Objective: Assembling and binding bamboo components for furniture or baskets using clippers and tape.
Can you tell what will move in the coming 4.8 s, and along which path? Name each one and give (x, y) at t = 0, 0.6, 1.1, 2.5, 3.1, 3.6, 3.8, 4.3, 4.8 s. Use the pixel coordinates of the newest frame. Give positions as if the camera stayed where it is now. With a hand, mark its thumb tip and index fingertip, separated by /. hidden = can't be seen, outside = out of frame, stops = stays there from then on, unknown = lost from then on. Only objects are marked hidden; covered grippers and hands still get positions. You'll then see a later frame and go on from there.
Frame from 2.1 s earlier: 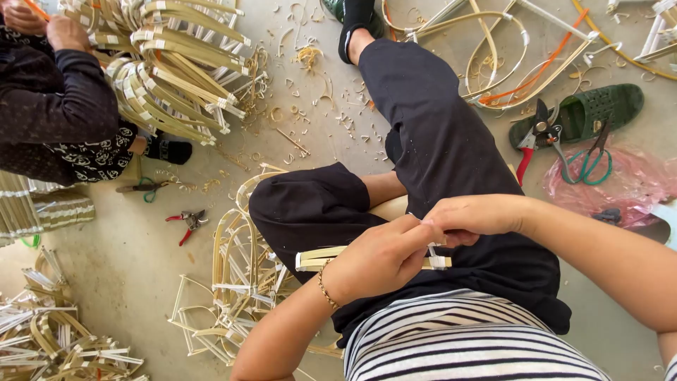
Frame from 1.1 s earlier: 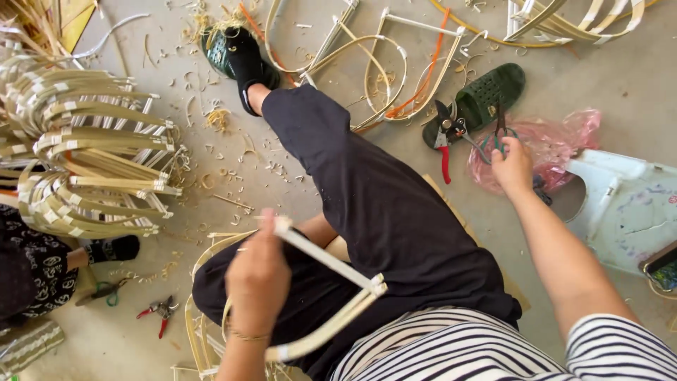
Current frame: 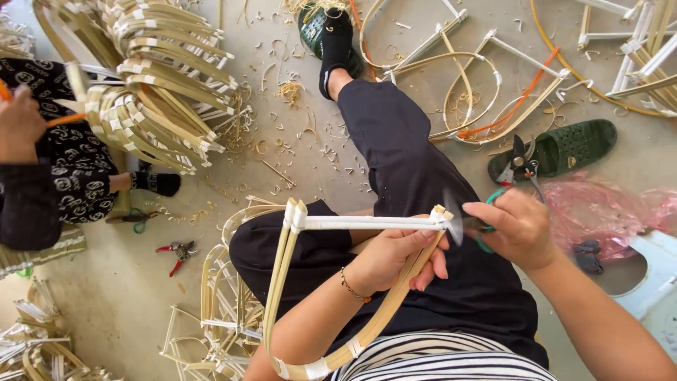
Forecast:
U-shaped bamboo frame with white crossbar: (344, 280) (355, 289) (358, 295) (385, 351) (322, 272) (347, 337) (351, 341) (381, 347) (383, 344)
green-handled scissors: (478, 222) (522, 200) (522, 205) stops
red-handled pruning shears: (521, 167) (521, 167) (507, 173) (417, 264) (405, 210) (384, 221) (424, 249) (431, 268) (446, 220)
left hand: (429, 227)/(443, 247) (395, 230)/(404, 233) (390, 229)/(401, 235) (376, 257)/(390, 255) (274, 223)/(266, 199) (366, 258)/(379, 264) (365, 257)/(372, 272) (375, 259)/(384, 270) (380, 253)/(383, 270)
right hand: (466, 229)/(469, 206) (515, 201)/(540, 178) (493, 198)/(529, 184) (450, 298)/(423, 242) (403, 257)/(397, 227) (401, 267)/(383, 228) (449, 294)/(422, 234) (448, 307)/(425, 245) (452, 248)/(452, 231)

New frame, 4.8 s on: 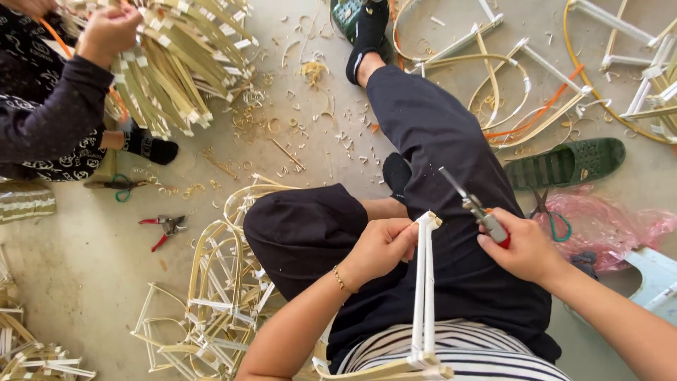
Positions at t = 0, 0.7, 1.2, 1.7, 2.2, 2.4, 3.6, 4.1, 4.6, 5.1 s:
U-shaped bamboo frame with white crossbar: (407, 317) (421, 171) (512, 184) (408, 131) (469, 148) (536, 184) (540, 169) (541, 172) (506, 173) (465, 173)
red-handled pruning shears: (478, 212) hidden hidden (536, 186) stops
dark gray cloth wad: (583, 262) (583, 262) (583, 262) (583, 262) (559, 256) (561, 241) (518, 187) (550, 188) (531, 204) (514, 198)
left hand: (419, 228)/(416, 246) (340, 142)/(345, 123) (445, 220)/(415, 160) (429, 202)/(420, 163) (478, 229)/(490, 206) (492, 222)/(498, 209) (474, 229)/(492, 216) (447, 196)/(452, 181) (461, 254)/(463, 230) (429, 212)/(438, 202)
right hand: (479, 240)/(481, 224) (526, 165)/(502, 148) (593, 199)/(529, 208) (547, 223)/(544, 210) (546, 265)/(564, 255) (552, 240)/(556, 229) (514, 182)/(522, 177) (532, 207)/(549, 170) (524, 208)/(539, 176) (507, 181)/(495, 169)

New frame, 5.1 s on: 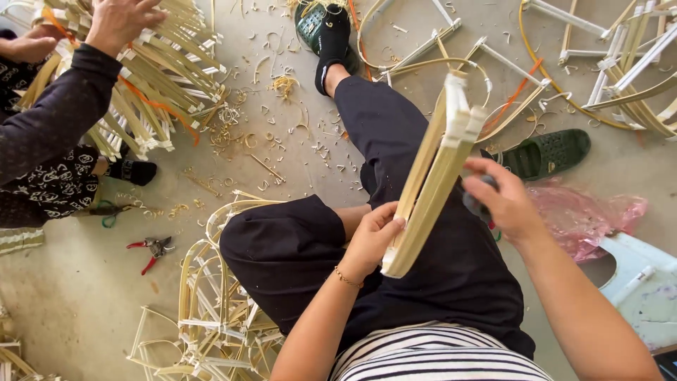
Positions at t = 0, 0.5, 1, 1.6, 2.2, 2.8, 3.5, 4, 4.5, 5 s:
U-shaped bamboo frame with white crossbar: (434, 175) (463, 173) (483, 164) (476, 161) (465, 164) (472, 161) (447, 157) (452, 163) (459, 167) (441, 146)
dark gray cloth wad: (479, 196) (466, 183) (462, 173) (507, 136) (519, 103) (515, 113) (474, 140) (506, 91) (503, 112) (466, 193)
left hand: (403, 217)/(411, 206) (423, 222)/(432, 206) (433, 216)/(444, 192) (430, 221)/(446, 199) (428, 221)/(441, 200) (433, 217)/(443, 202) (433, 215)/(441, 199) (432, 214)/(438, 207) (434, 215)/(445, 201) (432, 209)/(438, 198)
right hand: (474, 178)/(463, 167) (445, 167)/(461, 157) (446, 178)/(467, 151) (470, 139)/(481, 132) (478, 118)/(495, 102) (485, 114)/(494, 114) (463, 142)/(475, 126) (494, 88)/(499, 83) (486, 116)/(492, 110) (458, 188)/(455, 164)

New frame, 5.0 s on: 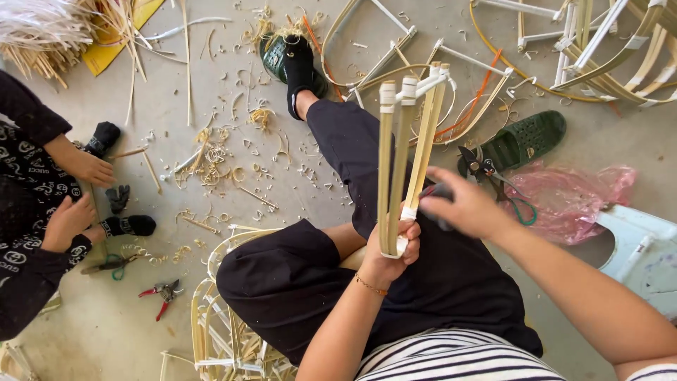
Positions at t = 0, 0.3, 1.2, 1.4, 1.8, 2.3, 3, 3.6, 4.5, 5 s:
U-shaped bamboo frame with white crossbar: (407, 159) (432, 172) (417, 141) (511, 183) (464, 165) (452, 169) (330, 179) (440, 205) (404, 232) (378, 275)
dark gray cloth wad: (438, 201) (468, 103) (460, 217) (462, 208) (435, 222) (458, 167) (519, 200) (540, 197) (583, 190) (583, 190)
left hand: (409, 221)/(414, 210) (413, 230)/(421, 208) (358, 217)/(347, 190) (387, 239)/(398, 211) (424, 234)/(438, 209) (418, 231)/(428, 207) (398, 218)/(402, 194) (330, 215)/(317, 202) (322, 238)/(313, 217) (310, 251)/(307, 225)
right hand: (430, 198)/(425, 173) (436, 110)/(485, 67) (448, 226)/(433, 191) (445, 199)/(440, 196) (421, 223)/(432, 181) (430, 173)/(450, 149) (501, 210)/(511, 189) (417, 252)/(411, 235) (452, 263)/(444, 251) (417, 212)/(396, 192)

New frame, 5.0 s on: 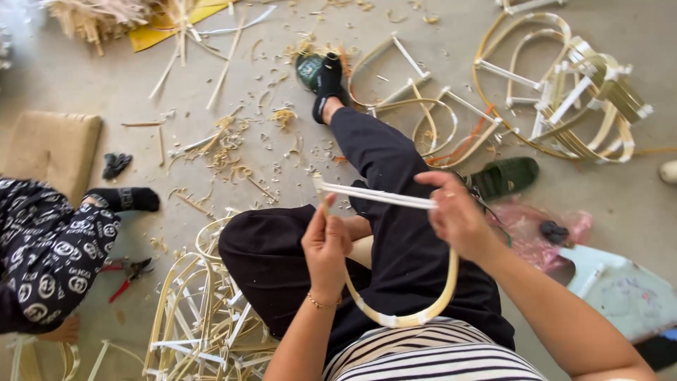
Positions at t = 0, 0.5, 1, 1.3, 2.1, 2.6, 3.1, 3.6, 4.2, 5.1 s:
U-shaped bamboo frame with white crossbar: (391, 249) (214, 237) (175, 313) hidden hidden hidden hidden hidden hidden hidden
U-shaped bamboo frame with white crossbar: (416, 127) (416, 127) (426, 148) (399, 110) (382, 207) (373, 247) (374, 251) (362, 281) (368, 285) (348, 264)
red-handled pruning shears: (472, 193) (472, 193) (472, 193) (472, 193) (472, 193) (472, 193) (472, 193) (472, 193) (472, 193) (482, 222)
left hand: (336, 217)/(337, 195) (151, 256)/(160, 236) (174, 323)/(157, 321) (296, 214)/(302, 209) (316, 227)/(328, 246) (307, 220)/(319, 223) (311, 214)/(312, 196) (395, 276)/(396, 271) (403, 297)/(403, 288) (350, 208)/(360, 188)
right hand: (439, 194)/(420, 182) (445, 147)/(444, 136) (446, 158)/(450, 162) (419, 141)/(413, 126) (436, 209)/(418, 203) (427, 291)/(413, 266) (424, 303)/(405, 260) (431, 272)/(426, 280) (411, 292)/(425, 301) (481, 248)/(506, 233)

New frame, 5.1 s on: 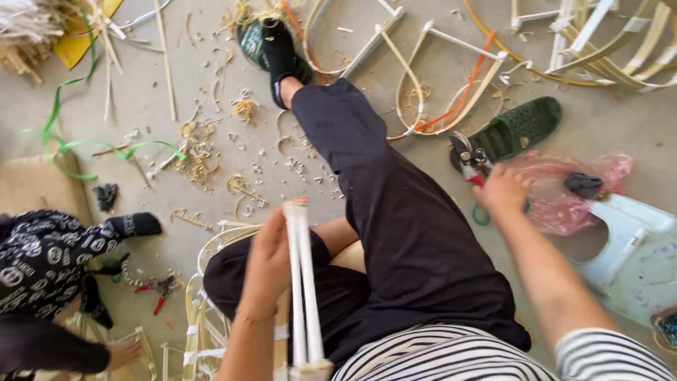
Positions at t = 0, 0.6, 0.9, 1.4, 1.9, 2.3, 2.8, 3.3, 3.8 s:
U-shaped bamboo frame with white crossbar: (301, 296) (343, 345) (360, 352) (350, 348) (276, 291) (320, 349) (346, 354) (361, 361) (300, 293)
red-handled pruning shears: (472, 164) (428, 258) (411, 262) (394, 238) (387, 192) (341, 213) (400, 258) (406, 260) (443, 183)
left hand: (294, 227)/(301, 199) (343, 253)/(351, 235) (338, 267)/(341, 244) (337, 250)/(346, 239) (208, 258)/(196, 242) (307, 289)/(307, 258) (326, 265)/(341, 275) (338, 267)/(351, 275) (308, 237)/(319, 226)
right hand: (475, 190)/(502, 167) (449, 313)/(418, 240) (430, 309)/(394, 246) (411, 267)/(393, 230) (385, 249)/(370, 212) (348, 267)/(333, 235) (427, 314)/(386, 250) (430, 300)/(390, 241) (442, 229)/(422, 190)

